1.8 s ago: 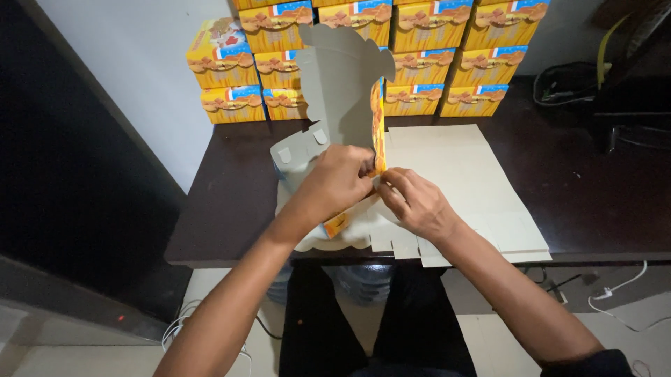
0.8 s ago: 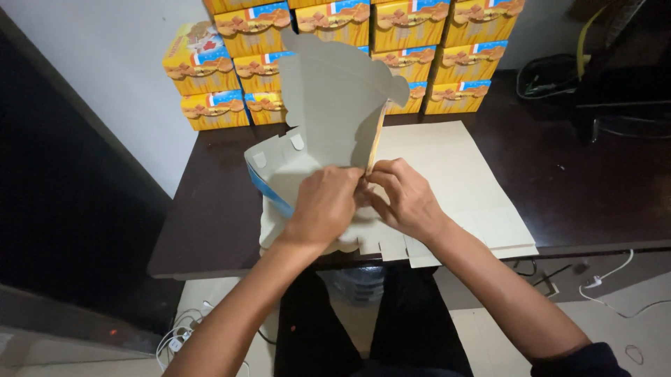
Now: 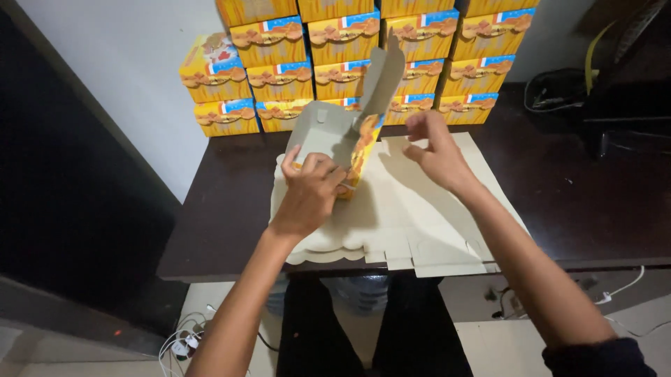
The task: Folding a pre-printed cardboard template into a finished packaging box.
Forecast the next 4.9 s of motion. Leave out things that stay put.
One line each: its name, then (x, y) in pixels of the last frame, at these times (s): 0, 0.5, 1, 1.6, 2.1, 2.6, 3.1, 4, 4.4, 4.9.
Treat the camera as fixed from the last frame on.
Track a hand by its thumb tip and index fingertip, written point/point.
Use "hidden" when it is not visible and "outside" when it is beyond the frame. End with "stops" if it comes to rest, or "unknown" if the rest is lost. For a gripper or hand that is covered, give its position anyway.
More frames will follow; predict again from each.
yellow and blue printed cardboard box: (346, 136) (341, 146) (338, 142) (330, 147) (332, 146) (328, 150) (329, 152) (335, 157) (337, 156) (351, 145)
left hand: (346, 184)/(346, 177) (352, 189)/(345, 181) (347, 177)/(347, 176) (359, 182)/(356, 182) (363, 181)/(362, 185) (364, 186)/(366, 180) (360, 181)/(358, 190) (374, 195)/(363, 187) (370, 197)/(367, 194) (380, 183)/(377, 180)
right hand: (406, 149)/(409, 124) (368, 181)/(377, 131) (359, 198)/(373, 142) (361, 199)/(376, 158) (365, 201)/(353, 188) (359, 210)/(366, 196) (363, 212)/(369, 200) (364, 214)/(371, 203) (364, 207)/(379, 198) (380, 190)/(401, 190)

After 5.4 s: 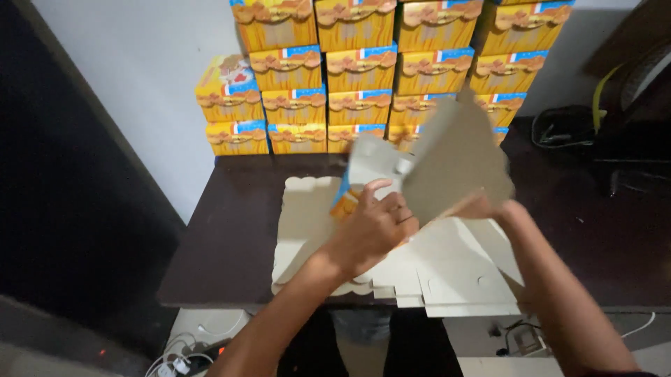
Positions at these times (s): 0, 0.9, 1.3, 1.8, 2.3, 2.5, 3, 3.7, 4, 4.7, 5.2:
yellow and blue printed cardboard box: (421, 173) (386, 168) (393, 171) (382, 166) (375, 153) (397, 161) (383, 153) (386, 181) (402, 185) (416, 186) (409, 197)
left hand: (404, 237)/(405, 231) (331, 199)/(326, 155) (380, 228)/(321, 149) (364, 197)/(312, 147) (379, 210)/(340, 151) (377, 206)/(365, 160) (412, 193)/(413, 169) (431, 200)/(441, 170) (441, 183)/(453, 169) (364, 149)/(381, 155) (353, 160)/(358, 172)
right hand: (426, 214)/(412, 199) (410, 200)/(417, 160) (401, 211)/(397, 175) (401, 206)/(397, 190) (413, 176)/(415, 156) (431, 162)/(449, 128) (425, 191)/(420, 159) (438, 179)/(427, 185) (444, 165)/(434, 172) (458, 158)/(444, 135) (451, 175)/(435, 167)

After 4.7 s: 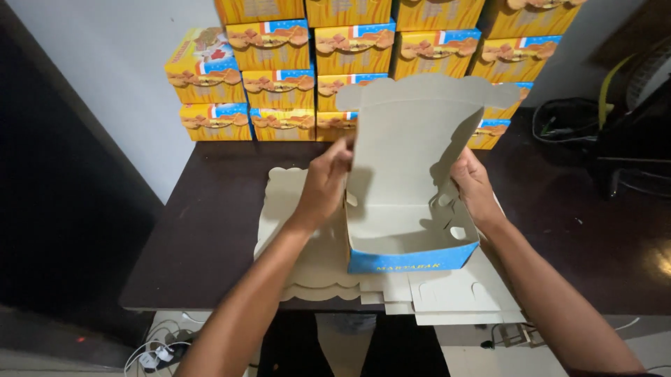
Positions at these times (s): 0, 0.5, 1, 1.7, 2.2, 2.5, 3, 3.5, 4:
yellow and blue printed cardboard box: (409, 188) (401, 198) (405, 192) (406, 202) (404, 208) (404, 209) (408, 215) (405, 216) (397, 206)
left hand: (352, 147)/(372, 153) (341, 158)/(346, 171) (357, 157)/(352, 124) (337, 115)/(347, 102) (336, 122)/(351, 123) (336, 128)/(349, 127) (412, 146)/(430, 136) (429, 138)/(408, 133) (384, 137)/(362, 123)
right hand: (456, 158)/(442, 130) (447, 174)/(431, 165) (481, 150)/(468, 122) (456, 129)/(480, 99) (464, 136)/(482, 126) (466, 136)/(469, 135) (467, 136)/(472, 143) (446, 143)/(470, 111) (460, 126)/(484, 118)

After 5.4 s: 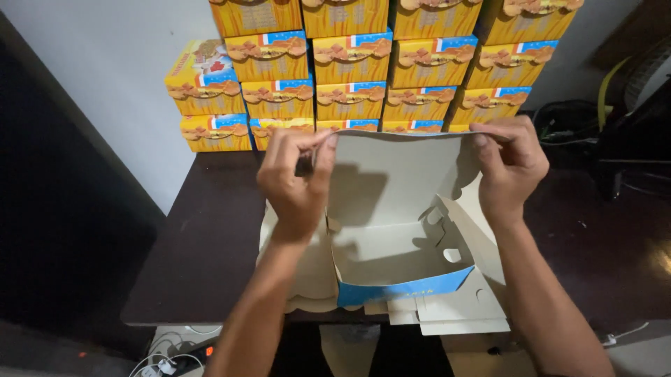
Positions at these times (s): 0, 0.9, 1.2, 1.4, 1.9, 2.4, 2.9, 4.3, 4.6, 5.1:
yellow and blue printed cardboard box: (398, 218) (394, 211) (392, 221) (395, 222) (392, 223) (393, 208) (395, 209) (377, 163) (372, 159) (378, 168)
left hand: (335, 136)/(328, 137) (323, 151)/(337, 106) (336, 174)/(342, 142) (353, 184)/(341, 148) (368, 158)/(353, 149) (361, 174)/(329, 96) (332, 142)/(339, 137) (332, 162)/(328, 142) (333, 160)/(322, 135) (351, 164)/(342, 128)
right hand: (474, 133)/(481, 123) (492, 144)/(467, 109) (491, 152)/(473, 127) (489, 156)/(484, 149) (485, 160)/(492, 158) (500, 128)/(486, 112) (461, 136)/(465, 128) (406, 229)/(394, 186) (401, 205)/(400, 202) (412, 206)/(417, 204)

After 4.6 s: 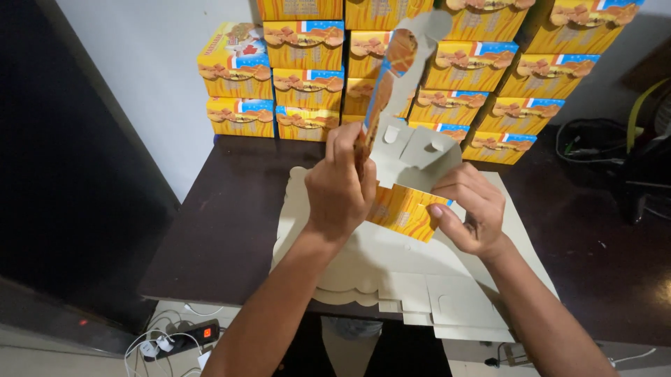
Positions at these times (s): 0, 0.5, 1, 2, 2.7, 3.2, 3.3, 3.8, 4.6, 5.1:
yellow and blue printed cardboard box: (407, 157) (411, 166) (403, 178) (401, 196) (399, 198) (391, 203) (391, 202) (390, 203) (392, 203) (394, 197)
left hand: (366, 154)/(359, 127) (385, 159)/(382, 122) (350, 140)/(351, 96) (493, 167)/(460, 168) (486, 155)/(483, 152) (480, 162)/(477, 164) (482, 163)/(478, 162) (486, 163)/(482, 163) (489, 165)/(485, 167) (479, 156)/(477, 158)
right hand: (432, 206)/(429, 203) (442, 208)/(445, 207) (419, 233)/(410, 214) (480, 166)/(498, 162) (502, 145)/(505, 153) (487, 149)/(491, 151) (484, 150)/(488, 150) stops

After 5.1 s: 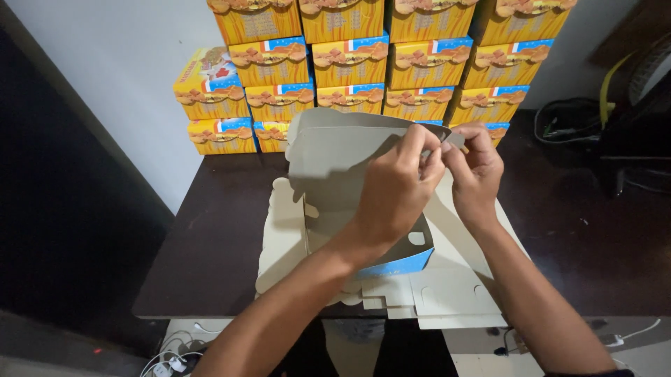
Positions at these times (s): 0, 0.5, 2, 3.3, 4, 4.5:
left hand: (435, 150)/(432, 152) (455, 169)/(453, 164) (415, 119)/(424, 142) (424, 131)/(424, 152) (416, 124)/(423, 152) (444, 132)/(448, 130)
right hand: (445, 145)/(450, 140) (465, 154)/(460, 138) (447, 144)/(451, 142) (442, 145)/(449, 148) (444, 147)/(451, 149) (448, 147)/(454, 150)

